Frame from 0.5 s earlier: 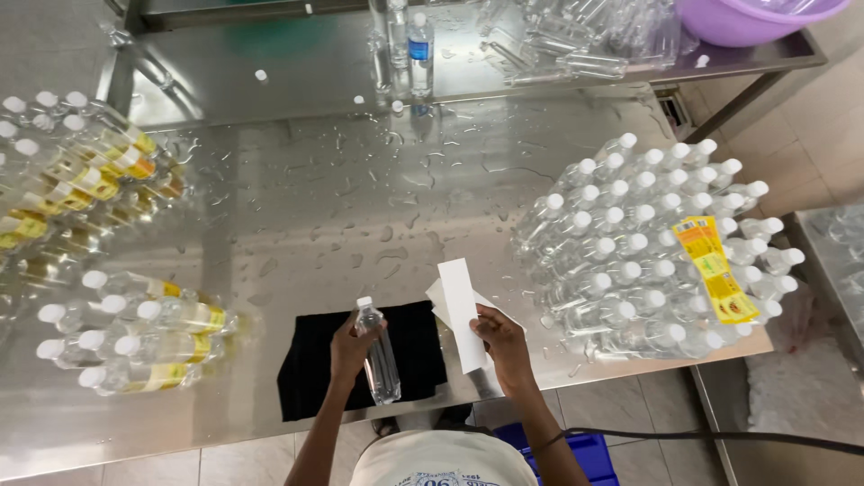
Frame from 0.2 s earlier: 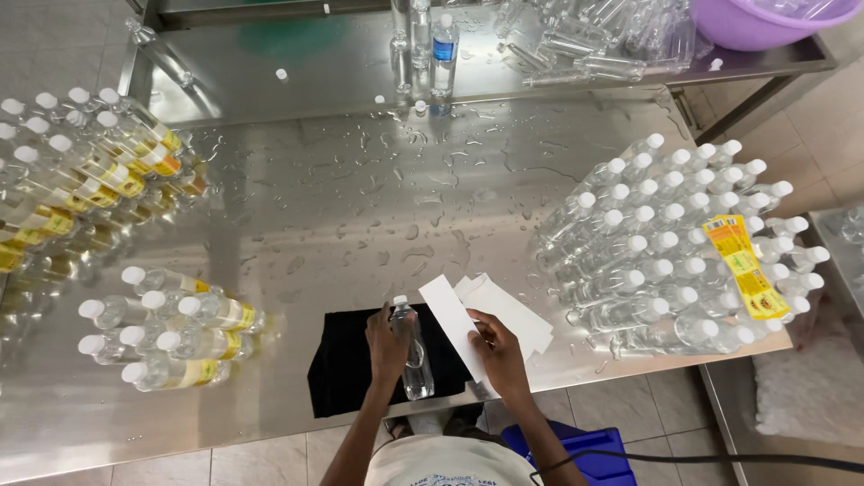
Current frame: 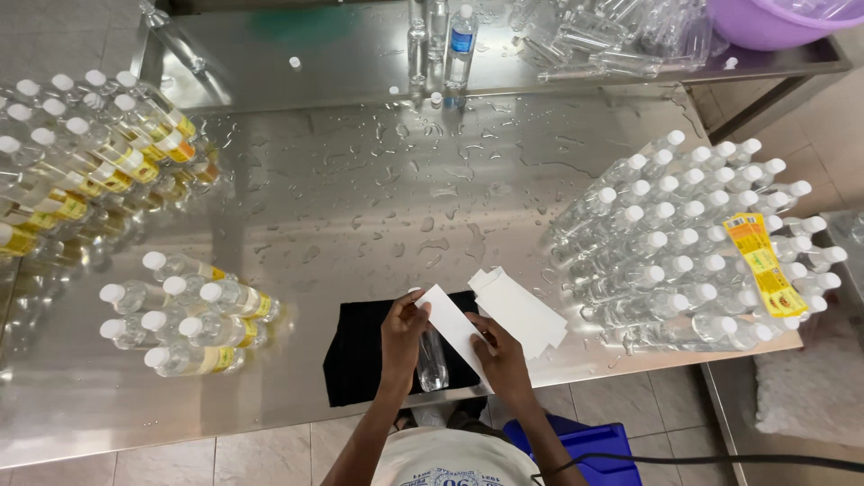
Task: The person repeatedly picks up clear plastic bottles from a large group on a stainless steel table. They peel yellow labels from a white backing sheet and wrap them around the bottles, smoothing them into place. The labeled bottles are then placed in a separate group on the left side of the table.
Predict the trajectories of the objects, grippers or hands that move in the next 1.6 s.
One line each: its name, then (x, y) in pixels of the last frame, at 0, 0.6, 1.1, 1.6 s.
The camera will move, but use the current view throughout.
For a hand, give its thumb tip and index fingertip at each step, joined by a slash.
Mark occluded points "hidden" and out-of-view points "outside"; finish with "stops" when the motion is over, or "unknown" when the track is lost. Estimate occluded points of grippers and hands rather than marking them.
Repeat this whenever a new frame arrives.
label strip with white backing: (456, 331) (429, 332) (430, 329) (446, 320)
left hand: (424, 305)/(423, 294) (416, 324)/(419, 314) (425, 328)/(427, 320) (405, 316)/(403, 306)
right hand: (475, 338)/(469, 316) (419, 336)/(426, 311) (436, 339)/(431, 319) (498, 328)/(499, 340)

